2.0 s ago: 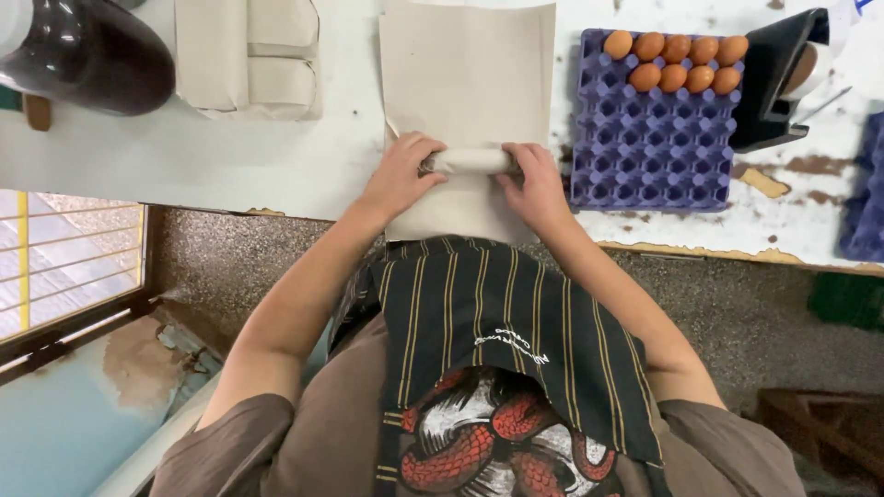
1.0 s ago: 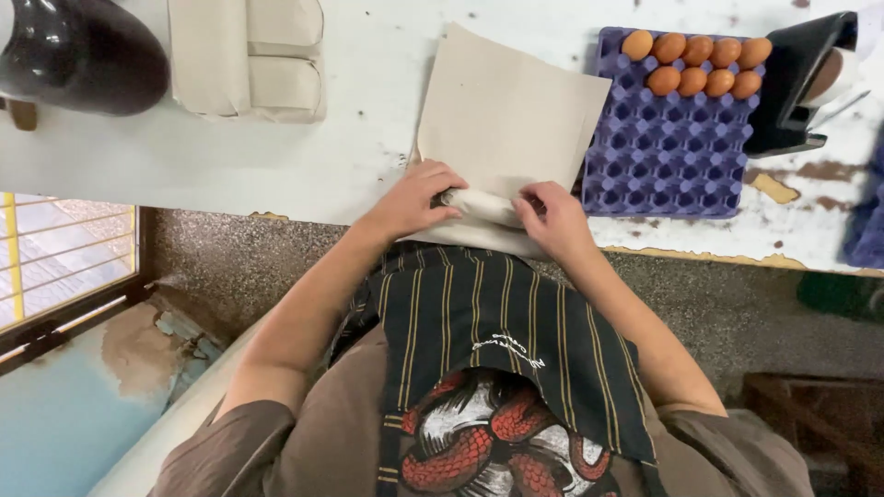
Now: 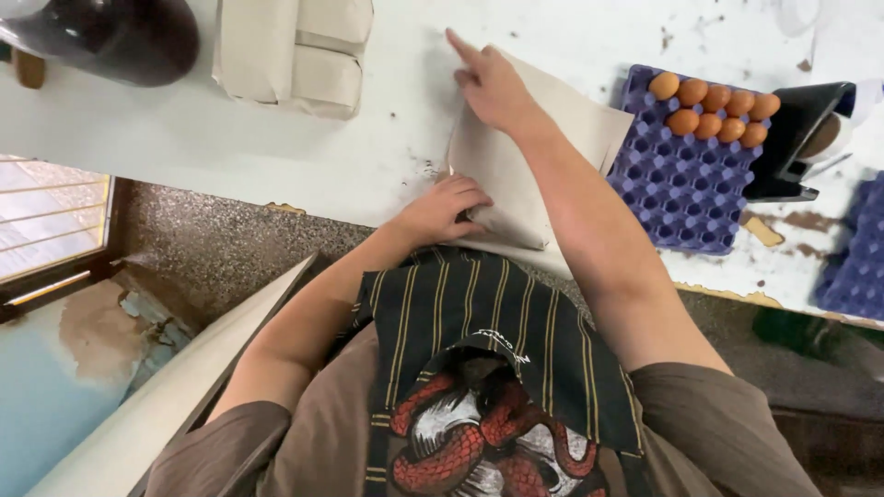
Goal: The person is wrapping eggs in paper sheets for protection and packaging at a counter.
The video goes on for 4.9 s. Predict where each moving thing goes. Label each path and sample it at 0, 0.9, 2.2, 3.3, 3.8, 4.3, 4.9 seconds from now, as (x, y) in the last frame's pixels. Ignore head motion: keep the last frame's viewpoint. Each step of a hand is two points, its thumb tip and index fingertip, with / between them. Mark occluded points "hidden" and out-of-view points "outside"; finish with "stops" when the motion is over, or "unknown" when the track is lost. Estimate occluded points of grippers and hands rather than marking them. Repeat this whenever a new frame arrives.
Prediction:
beige paper egg wrapper: (497, 218) (515, 220) (527, 193) (521, 192) (525, 201) (529, 194) (519, 196)
brown egg: (682, 121) (682, 121) hidden (654, 121) (500, 169) stops
light brown egg: (664, 86) (664, 86) (664, 86) (664, 86) (664, 86) (592, 128) (523, 169)
left hand: (486, 230)/(490, 204) (487, 229)/(493, 201) (495, 206)/(500, 181) (497, 203)/(498, 168) (494, 210)/(514, 161) stops
right hand: (461, 69)/(450, 30) (718, 320)/(710, 310) (549, 227)/(566, 192) (649, 134)/(667, 118) (520, 166)/(523, 146) unknown

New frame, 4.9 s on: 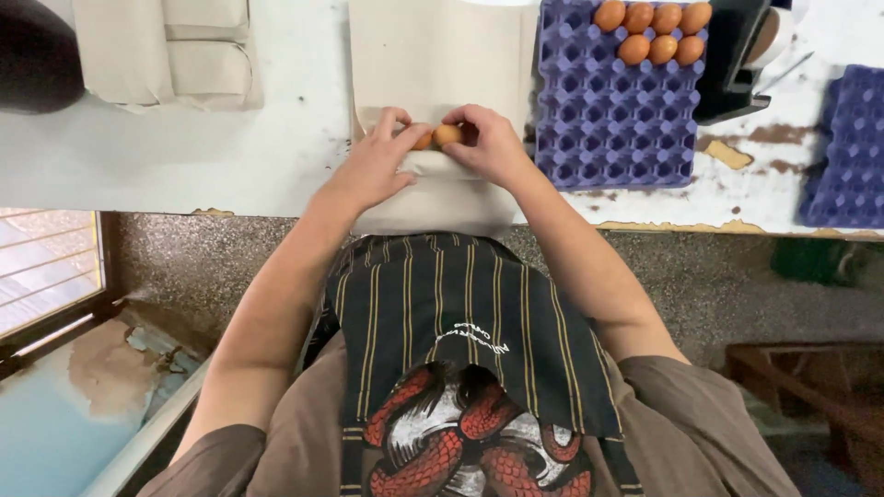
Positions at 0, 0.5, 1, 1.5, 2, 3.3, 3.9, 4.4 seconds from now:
beige paper egg wrapper: (439, 162) (449, 161) (450, 160) (447, 162) (444, 160) (447, 103) (452, 99) (451, 83)
brown egg: (609, 15) (609, 15) (542, 82) (487, 136) (483, 139) hidden hidden hidden
left hand: (413, 184)/(428, 132) (410, 179)/(439, 136) (408, 177)/(439, 133) (410, 181)/(439, 133) (411, 178)/(435, 133) (419, 88)/(417, 76) (420, 54)/(417, 57) (419, 52)/(422, 56)
right hand: (447, 147)/(447, 119) (551, 44)/(569, 11) (594, 5)/(608, 1) (479, 149)/(474, 123) (464, 179)/(471, 130) (480, 87)/(482, 85) (486, 86)/(485, 67) (479, 87)/(477, 39)

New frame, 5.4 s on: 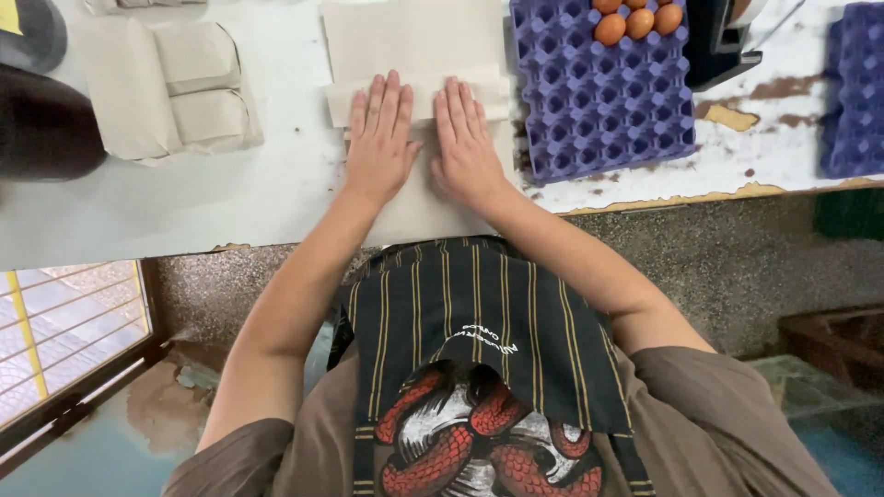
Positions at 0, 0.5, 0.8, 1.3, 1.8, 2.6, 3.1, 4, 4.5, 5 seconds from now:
beige paper egg wrapper: (421, 108) (421, 92) (421, 94) (430, 145) (422, 143) (424, 141) (423, 144) (429, 148) (437, 166) (437, 166)
left hand: (424, 135)/(406, 84) (392, 89)/(382, 84) (377, 74)/(374, 78) (392, 122)/(382, 136) (398, 182)/(370, 125) (372, 147)/(371, 132) (373, 157)/(376, 156) (396, 99)/(395, 91) (428, 98)/(426, 73) (426, 118)/(425, 101)
right hand: (438, 149)/(438, 89) (444, 88)/(467, 71) (462, 69)/(467, 89) (466, 117)/(471, 128) (468, 172)/(469, 122) (486, 128)/(480, 112) (478, 161)/(473, 141) (457, 187)/(473, 198) (441, 112)/(444, 95) (420, 105)/(425, 100)

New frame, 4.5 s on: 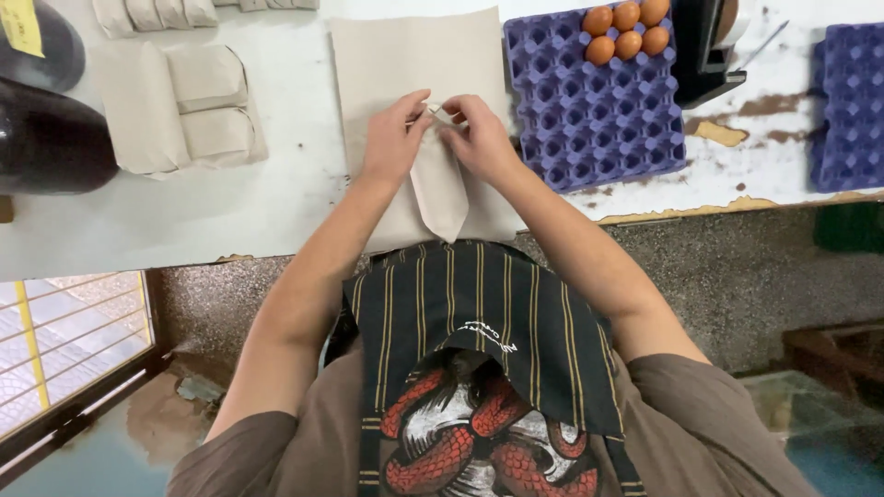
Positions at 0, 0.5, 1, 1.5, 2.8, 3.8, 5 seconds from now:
beige paper egg wrapper: (439, 182) (439, 181) (437, 182) (439, 179) (451, 190) (454, 193) (443, 194)
piece of clear tape: hidden hidden hidden hidden hidden (717, 109) (446, 150)
left hand: (431, 117)/(429, 94) (429, 136)/(428, 120) (438, 114)/(439, 108) (420, 132)/(414, 136) (453, 184)/(456, 144) (454, 192)/(451, 145) (446, 189)/(445, 159)
right hand: (444, 130)/(446, 115) (423, 124)/(428, 120) (429, 126)/(439, 112) (440, 132)/(444, 126) (699, 88)/(745, 71) (726, 109)/(732, 109) (444, 145)/(465, 145)

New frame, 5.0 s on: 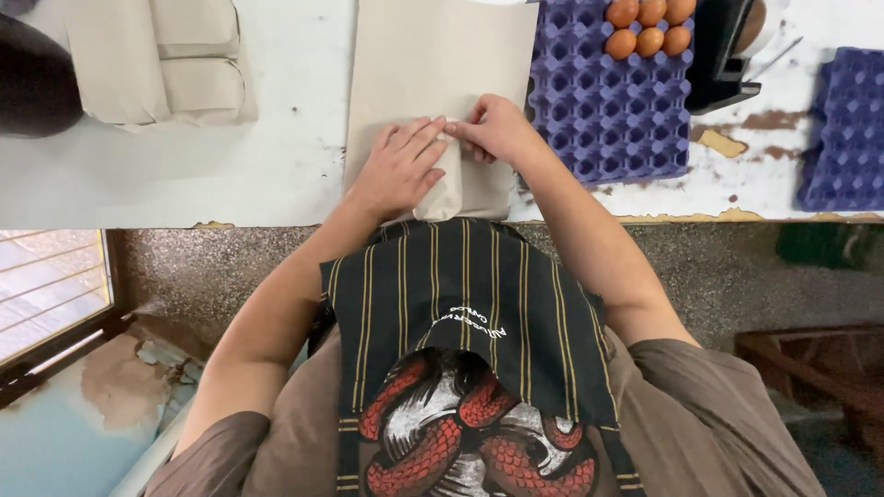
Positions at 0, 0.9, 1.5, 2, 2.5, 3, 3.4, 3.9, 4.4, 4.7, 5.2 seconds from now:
beige paper egg wrapper: (441, 177) (435, 164) (418, 137) (407, 144) (415, 157) (421, 163) (422, 163) (426, 166) (431, 186) (432, 176) (433, 171)
piece of clear tape: (447, 131) (439, 126) (459, 137) (428, 179) hidden hidden hidden hidden hidden hidden hidden
left hand: (445, 172)/(446, 141) (423, 186)/(406, 161) (379, 136)/(363, 118) (375, 122)/(366, 119) (401, 108)/(403, 119) (414, 97)/(412, 97) (418, 113)/(413, 103) (397, 123)/(397, 123) (403, 170)/(420, 146) (401, 167)/(421, 151) (394, 159)/(418, 145)
right hand: (446, 125)/(469, 127) (464, 137)/(465, 117) (457, 145)/(462, 116) (426, 167)/(432, 137) (421, 140)/(425, 119) (411, 116)/(426, 117) (413, 119)/(421, 121) (426, 120)/(424, 118) (433, 150)/(422, 141) (558, 106)/(547, 86) (763, 60)/(768, 60)

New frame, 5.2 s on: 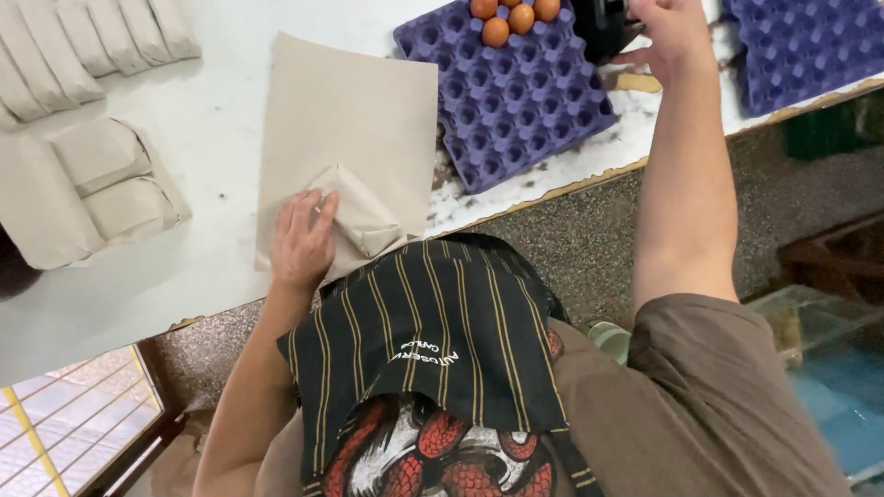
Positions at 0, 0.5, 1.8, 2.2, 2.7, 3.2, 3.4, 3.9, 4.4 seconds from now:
beige paper egg wrapper: (356, 211) (352, 211) (347, 220) (354, 214) (361, 210) (351, 190) (358, 186) (296, 196) (127, 189)
piece of clear tape: hidden (631, 34) (307, 186) (327, 187) (326, 187) (319, 173) hidden hidden hidden
left hand: (316, 213)/(333, 193) (311, 220)/(326, 196) (320, 229)/(328, 200) (326, 226)/(334, 198) (324, 226)/(328, 199) (325, 219)/(313, 183) (331, 210)/(319, 175) (302, 239)/(288, 211) (135, 238)/(153, 231)
right hand: outside (623, 39)/(641, 59) (321, 177)/(307, 163) (340, 186)/(364, 174) (376, 201)/(385, 180) (385, 196)/(384, 178) (388, 182)/(384, 165) (297, 179)/(288, 156) (89, 139)/(123, 148)

